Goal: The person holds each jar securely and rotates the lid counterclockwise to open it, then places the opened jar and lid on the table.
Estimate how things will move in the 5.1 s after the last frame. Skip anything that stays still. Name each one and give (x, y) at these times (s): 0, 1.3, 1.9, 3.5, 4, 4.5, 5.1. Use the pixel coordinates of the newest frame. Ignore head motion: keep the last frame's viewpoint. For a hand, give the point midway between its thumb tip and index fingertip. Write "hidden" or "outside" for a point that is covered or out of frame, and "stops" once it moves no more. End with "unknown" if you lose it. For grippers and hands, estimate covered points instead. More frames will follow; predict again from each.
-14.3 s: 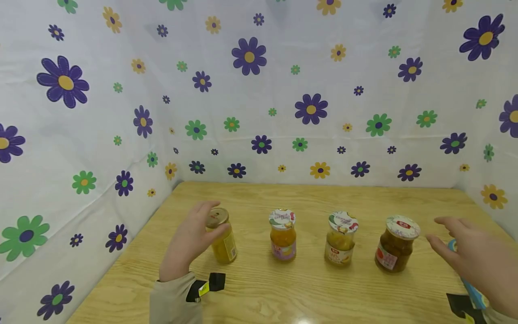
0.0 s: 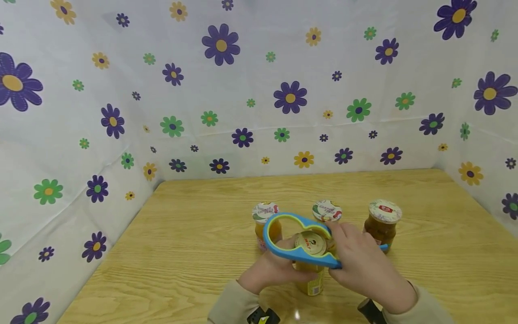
gold metal jar lid: (310, 243) (309, 244) (308, 242) (310, 242) (303, 244) (299, 248) (298, 248)
blue and green jar opener: (308, 243) (303, 244) (302, 242) (305, 243) (299, 245) (293, 248) (293, 248)

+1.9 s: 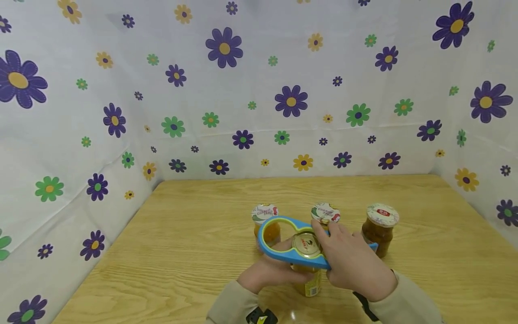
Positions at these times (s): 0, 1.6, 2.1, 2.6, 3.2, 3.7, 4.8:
gold metal jar lid: (307, 243) (309, 243) (303, 246) (298, 249) (298, 248) (300, 248) (308, 263)
blue and green jar opener: (301, 243) (304, 245) (299, 246) (292, 249) (293, 249) (295, 248) (301, 267)
right hand: (308, 239) (321, 243) (319, 244) (315, 242) (317, 243) (320, 244) (324, 251)

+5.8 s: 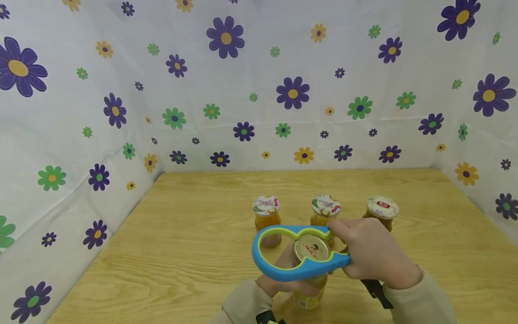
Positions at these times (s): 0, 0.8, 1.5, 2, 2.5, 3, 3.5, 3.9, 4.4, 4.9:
slim glass jar with yellow contents: hidden (310, 275) (308, 271) (310, 268) (309, 266) (288, 263) (258, 253) (232, 235) (221, 220) (219, 220)
gold metal jar lid: (312, 249) (313, 236) (317, 228) (320, 225) (323, 222) (324, 222) (322, 223) (320, 225) (318, 226) (313, 226)
blue and green jar opener: (306, 253) (307, 237) (311, 229) (315, 224) (318, 221) (319, 221) (317, 222) (315, 224) (314, 225) (309, 224)
right hand: (327, 238) (329, 232) (332, 227) (336, 227) (339, 226) (339, 227) (338, 228) (336, 227) (333, 225) (327, 228)

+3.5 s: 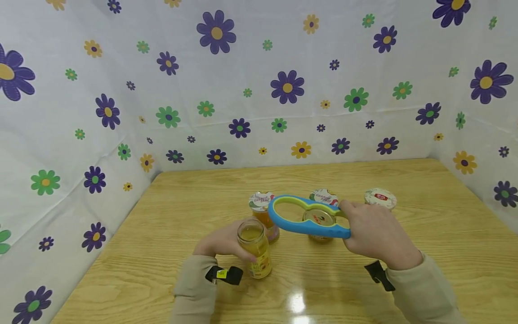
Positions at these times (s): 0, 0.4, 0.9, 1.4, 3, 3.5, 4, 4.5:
slim glass jar with yellow contents: (256, 250) (230, 233) (218, 219) (217, 218) stops
gold metal jar lid: (319, 219) (317, 221) (315, 221) (310, 222) (225, 265) (219, 262) (215, 262) (214, 262)
blue and green jar opener: (314, 218) (312, 220) (311, 220) (306, 220) (230, 266) (226, 265) (221, 264) (221, 265)
left hand: (254, 239) (229, 221) (214, 205) (211, 205) (200, 204) stops
right hand: (335, 223) (333, 222) (330, 220) (324, 223) (234, 278) (230, 271) stops

